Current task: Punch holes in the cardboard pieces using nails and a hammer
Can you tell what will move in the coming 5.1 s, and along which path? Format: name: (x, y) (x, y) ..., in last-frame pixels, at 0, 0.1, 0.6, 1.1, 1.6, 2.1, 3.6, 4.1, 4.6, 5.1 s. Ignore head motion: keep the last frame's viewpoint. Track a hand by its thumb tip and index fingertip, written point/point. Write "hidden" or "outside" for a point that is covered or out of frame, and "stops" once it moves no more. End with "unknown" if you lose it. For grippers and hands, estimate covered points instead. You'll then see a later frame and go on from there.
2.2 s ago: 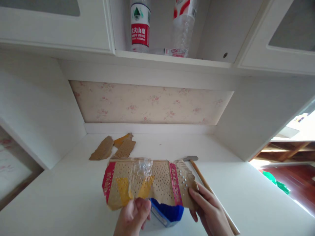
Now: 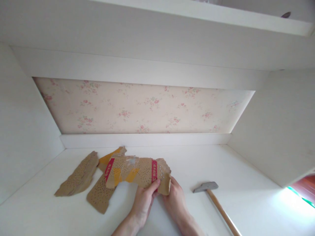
perforated cardboard with red and yellow tape: (139, 172) (138, 172) (137, 172) (135, 171) (134, 171) (134, 171) (140, 170) (140, 169) (138, 169) (135, 165)
left hand: (159, 179)/(159, 174) (159, 180)/(159, 174) (160, 181)/(157, 172) (159, 180)/(156, 173) (158, 179)/(155, 172) (156, 178)/(156, 172) (157, 180)/(156, 177) (157, 181)/(157, 182) (156, 179)/(155, 178) (158, 181)/(158, 177)
right hand: (164, 186)/(157, 181) (164, 187)/(158, 181) (163, 187)/(157, 180) (165, 187)/(159, 188) (164, 186)/(161, 192) (164, 186)/(160, 181) (163, 183)/(160, 186) (163, 185)/(161, 193) (163, 182)/(161, 186) (161, 184)/(156, 180)

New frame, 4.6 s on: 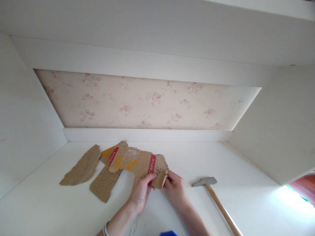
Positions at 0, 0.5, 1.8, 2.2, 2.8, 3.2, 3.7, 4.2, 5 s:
perforated cardboard with red and yellow tape: (139, 163) (136, 158) (131, 157) (134, 157) (137, 158) (135, 158) (137, 158) (136, 158) (134, 157)
small bunch of metal nails: hidden hidden (168, 164) (163, 168) stops
left hand: (156, 173)/(156, 172) (158, 174)/(158, 171) (148, 164)/(146, 160) (149, 165)/(148, 161) (148, 165)/(147, 159) (147, 165)/(146, 159) (146, 165)/(146, 160) (147, 166)/(146, 159) (142, 165)/(142, 158)
right hand: (163, 176)/(161, 180) (161, 177)/(156, 173) (172, 168)/(169, 167) (166, 174)/(159, 175) (173, 172)/(168, 167) (168, 172)/(163, 172) (172, 173)/(165, 169) (168, 174)/(161, 167) (170, 171)/(165, 168)

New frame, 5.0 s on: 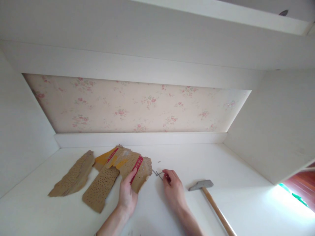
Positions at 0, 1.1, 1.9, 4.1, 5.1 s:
perforated cardboard with red and yellow tape: (128, 163) (128, 163) (133, 162) (146, 164) (146, 168)
left hand: (137, 171)/(137, 163) (136, 170)/(137, 163) (143, 171)/(142, 164) (153, 177)/(152, 173) (152, 179)/(153, 172)
right hand: (166, 176)/(161, 172) (165, 180)/(160, 171) (162, 178)/(157, 179) unknown

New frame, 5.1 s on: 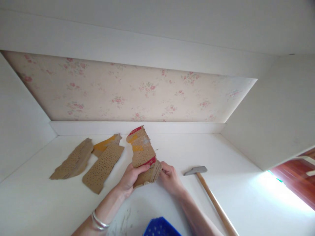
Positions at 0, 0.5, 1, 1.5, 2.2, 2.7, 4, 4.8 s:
perforated cardboard with red and yellow tape: (143, 155) (141, 152) (141, 153) (130, 147) (140, 148) (136, 145) (129, 147) (124, 153)
left hand: (150, 165)/(150, 159) (147, 162)/(150, 157) (148, 164)/(150, 157) (146, 161)/(145, 157) (154, 169)/(153, 165) (146, 159)/(144, 159) (145, 157)/(143, 153) (141, 161)/(137, 157)
right hand: (156, 168)/(150, 170) (152, 171)/(151, 159) (153, 170)/(157, 155) (161, 161)/(159, 160) (157, 163)/(154, 163) (164, 162)/(162, 161) (161, 162)/(157, 165) (163, 159)/(159, 161)

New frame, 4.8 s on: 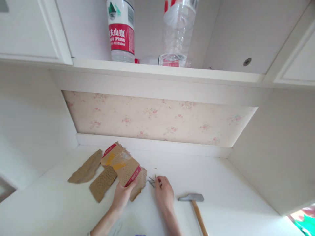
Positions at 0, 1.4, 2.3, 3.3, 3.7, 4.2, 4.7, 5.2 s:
perforated cardboard with red and yellow tape: (125, 168) outside (96, 235) outside (104, 227) (100, 229) stops
single metal nail: hidden hidden hidden hidden hidden hidden (148, 207) (142, 223)
left hand: (137, 177)/(135, 173) outside outside outside outside outside outside outside
right hand: (158, 178)/(155, 180) (154, 229)/(153, 219) outside (157, 206)/(153, 213) (151, 189)/(153, 183) (149, 189)/(150, 183) (149, 204)/(150, 196) (139, 229)/outside

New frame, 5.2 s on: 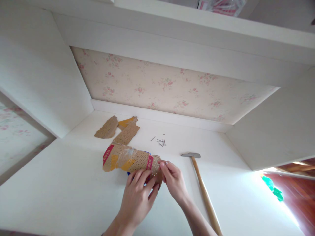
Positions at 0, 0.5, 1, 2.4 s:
single metal nail: (163, 161) (156, 164) stops
left hand: (156, 183)/(159, 179) (155, 183)/(158, 179) (154, 173)/(157, 166) (149, 173)/(157, 161)
right hand: (162, 164)/(158, 169) (158, 165)/(155, 170) (158, 168)/(151, 170) (158, 167)/(152, 172)

